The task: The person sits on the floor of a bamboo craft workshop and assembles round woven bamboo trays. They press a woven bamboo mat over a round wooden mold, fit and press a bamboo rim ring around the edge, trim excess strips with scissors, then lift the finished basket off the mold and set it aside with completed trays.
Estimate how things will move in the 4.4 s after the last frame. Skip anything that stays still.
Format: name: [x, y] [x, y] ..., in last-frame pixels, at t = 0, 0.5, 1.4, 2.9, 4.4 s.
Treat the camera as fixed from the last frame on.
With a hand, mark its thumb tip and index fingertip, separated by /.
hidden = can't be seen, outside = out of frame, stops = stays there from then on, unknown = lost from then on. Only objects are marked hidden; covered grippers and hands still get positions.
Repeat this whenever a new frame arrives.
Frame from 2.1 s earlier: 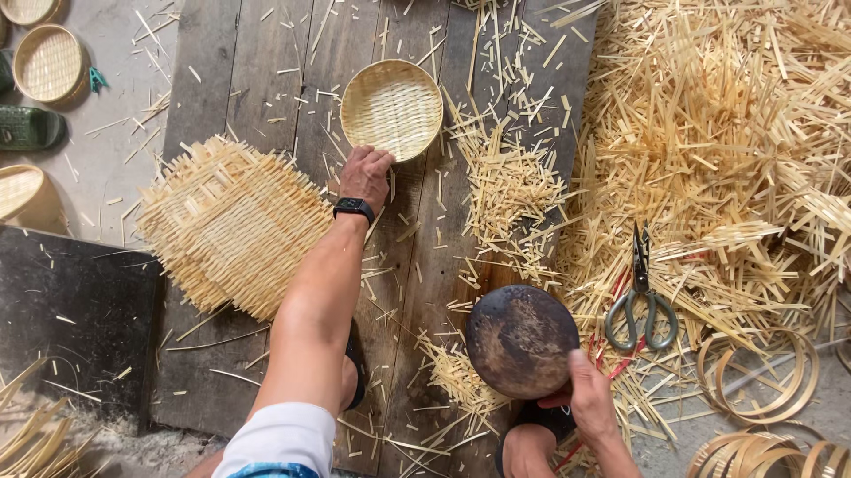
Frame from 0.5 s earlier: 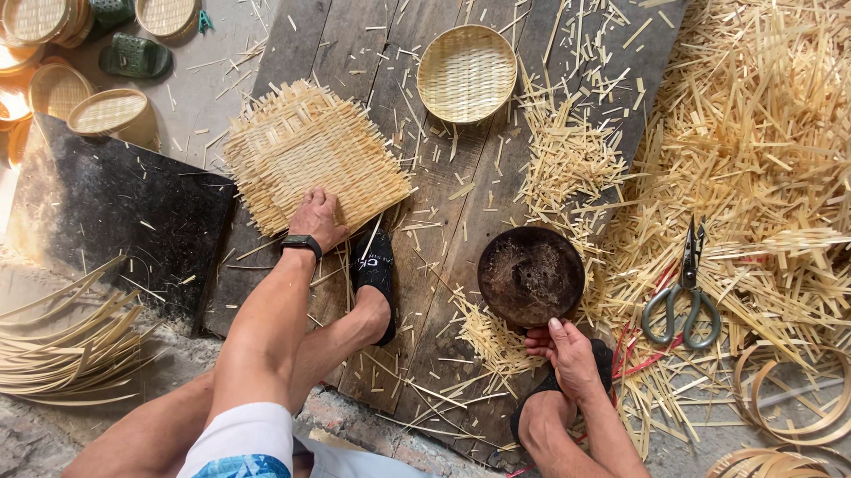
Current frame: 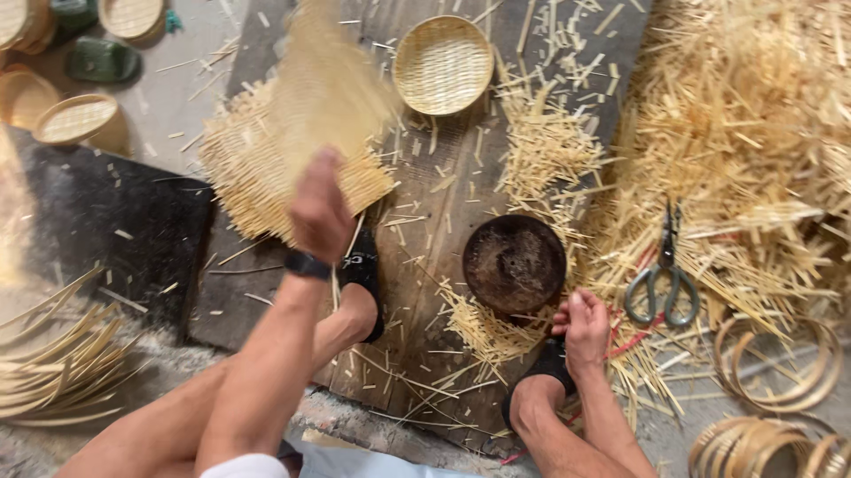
woven bamboo mat: [326, 93] [504, 282] [487, 291] stops
bamboo rim ring: [777, 362] [777, 362] [773, 411] outside [486, 323]
left hand: [325, 186]/[334, 164] [459, 289]/[444, 253] [404, 250]/[388, 227] [486, 280]/[492, 317] [449, 262]/[445, 254]
right hand: [575, 297]/[570, 289] [542, 300]/[548, 293] [716, 402]/[713, 401] [499, 350]/[526, 323] [542, 300]/[549, 283]

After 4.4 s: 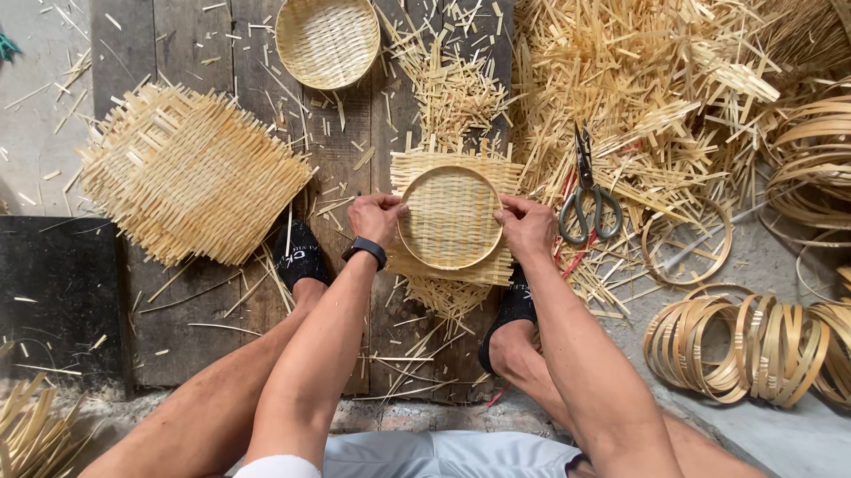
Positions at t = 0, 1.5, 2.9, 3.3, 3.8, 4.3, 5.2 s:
woven bamboo mat: [452, 216] [450, 212] [458, 204] [465, 201] [465, 198] [462, 188] [459, 186]
bamboo rim ring: [451, 218] [450, 214] [456, 202] [460, 195] [466, 187] [462, 181] [462, 180]
gray-handled scissors: [586, 187] [586, 187] [586, 187] [586, 187] [589, 177] [556, 231] [534, 192]
left hand: [402, 205]/[397, 199] [402, 209]/[396, 201] [462, 182]/[454, 150] [455, 237]/[466, 226] [475, 233]/[471, 175] [493, 203]/[428, 168] [489, 213]/[435, 169]
right hand: [499, 215]/[501, 197] [486, 212]/[501, 190] [578, 143]/[582, 161] [604, 218]/[603, 218] [574, 228]/[580, 222] [541, 263]/[564, 250] [537, 218]/[560, 219]

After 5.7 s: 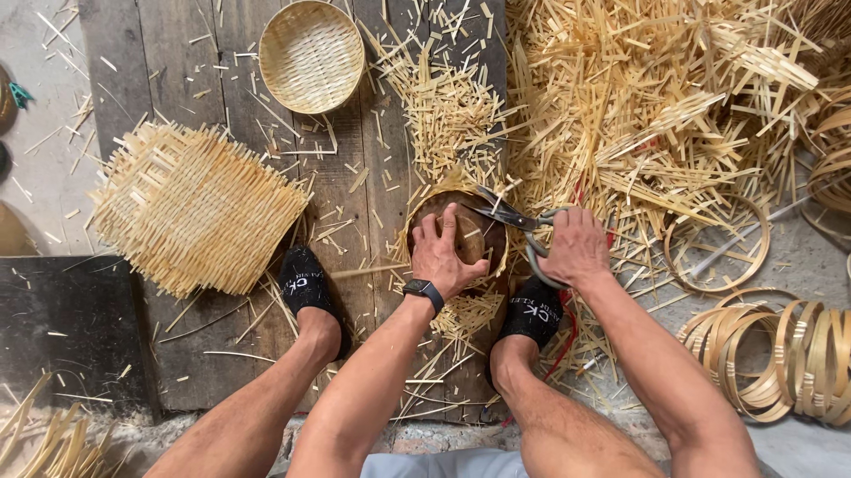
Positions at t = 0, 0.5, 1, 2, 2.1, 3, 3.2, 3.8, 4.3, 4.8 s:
round dark wooden mold: [456, 236] [459, 241] [456, 247] [451, 252] stops
woven bamboo mat: [456, 236] [459, 241] [456, 247] [451, 252] [450, 252] [452, 253] [452, 252] [451, 250] [451, 253] hidden
bamboo rim ring: [456, 236] [459, 241] [456, 247] [451, 252] stops
left hand: [481, 265]/[449, 202] [483, 270]/[456, 206] [461, 287]/[480, 221] [463, 283]/[470, 221] [463, 284]/[471, 222] [478, 279]/[439, 220] [481, 276]/[445, 219] [461, 291]/[474, 230] [453, 308]/[484, 250] [442, 304]/[486, 265]
right hand: [535, 245]/[566, 230] [527, 242]/[563, 227] [547, 234]/[559, 230] [561, 237]/[566, 236] [543, 243]/[562, 232] [548, 240]/[558, 234] [529, 246]/[555, 229] [550, 234]/[564, 234] [563, 232]/[568, 238] [546, 244]/[556, 242]

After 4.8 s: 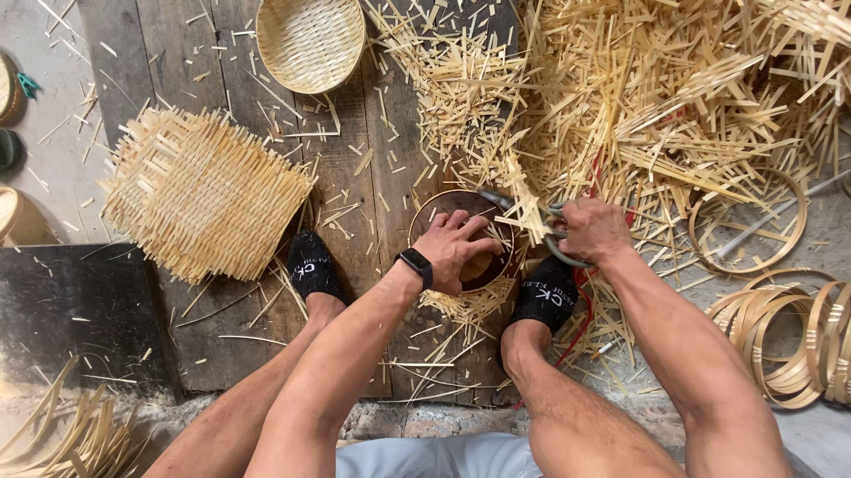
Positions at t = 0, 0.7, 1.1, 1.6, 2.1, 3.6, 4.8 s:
round dark wooden mold: [461, 239] [473, 248] [474, 244] [472, 245] [474, 229] [545, 254] [465, 214]
bamboo rim ring: [461, 239] [473, 245] [474, 244] [473, 245] [474, 229] [310, 10] [310, 22]
gray-handled scissors: [535, 215] [622, 176] stops
left hand: [452, 290]/[498, 249] [483, 197]/[472, 193] [440, 188]/[435, 186] [428, 226]/[426, 225] [447, 249]/[449, 254] [307, 62]/[295, 67] [202, 174]/[198, 168]
right hand: [562, 225]/[573, 223] [512, 237]/[521, 228] [515, 242]/[527, 234] [517, 238]/[522, 233] [509, 246]/[505, 250] [574, 264]/[556, 256] [501, 224]/[500, 215]

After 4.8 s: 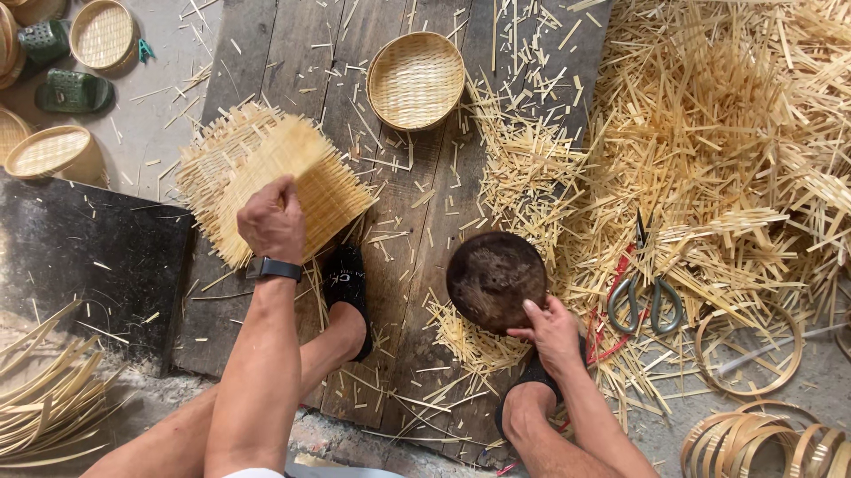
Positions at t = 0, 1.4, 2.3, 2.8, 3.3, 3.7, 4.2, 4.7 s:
woven bamboo mat: [295, 186] [290, 184] [491, 278] [472, 283] [490, 290] stops
bamboo rim ring: [749, 349] [749, 349] [749, 349] [758, 367] [802, 425] outside outside outside
left hand: [288, 183]/[287, 177] [317, 258]/[302, 208] [443, 269]/[424, 242] [433, 276]/[415, 251] [437, 264]/[428, 237] [550, 368]/[562, 344] [528, 373]/[539, 387] [483, 302]/[470, 357]
right hand: [528, 300]/[527, 291] [528, 309]/[521, 311] [539, 296]/[546, 286] [677, 348]/[696, 348] [766, 421]/[769, 421] [804, 433]/[807, 424] [570, 402]/[593, 389] [488, 370]/[501, 375]

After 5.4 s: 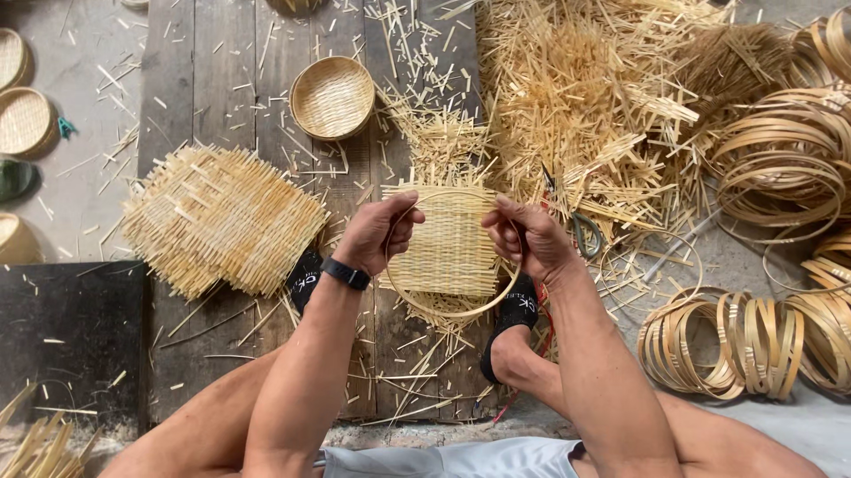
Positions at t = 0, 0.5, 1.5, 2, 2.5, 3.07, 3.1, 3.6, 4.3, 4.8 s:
bamboo rim ring: [452, 255] [439, 235] [435, 242] [435, 241] [434, 240] [437, 235] [437, 235] [437, 236] [433, 237] [447, 240]
left hand: [409, 195]/[408, 215] [390, 208]/[389, 212] [392, 242]/[389, 237] [395, 241]/[390, 237] [405, 223]/[399, 215] [434, 206]/[437, 201] [433, 207]/[436, 202] [435, 207]/[437, 204] [437, 210]/[432, 198] [444, 282]/[455, 270]
right hand: [506, 201]/[489, 225] [487, 224]/[490, 223] [476, 236]/[480, 228] [478, 236]/[484, 230] [451, 251]/[468, 218] [414, 296]/[418, 244] [415, 296]/[419, 245] [421, 282]/[426, 249] [499, 179]/[499, 185] [566, 244]/[576, 242]

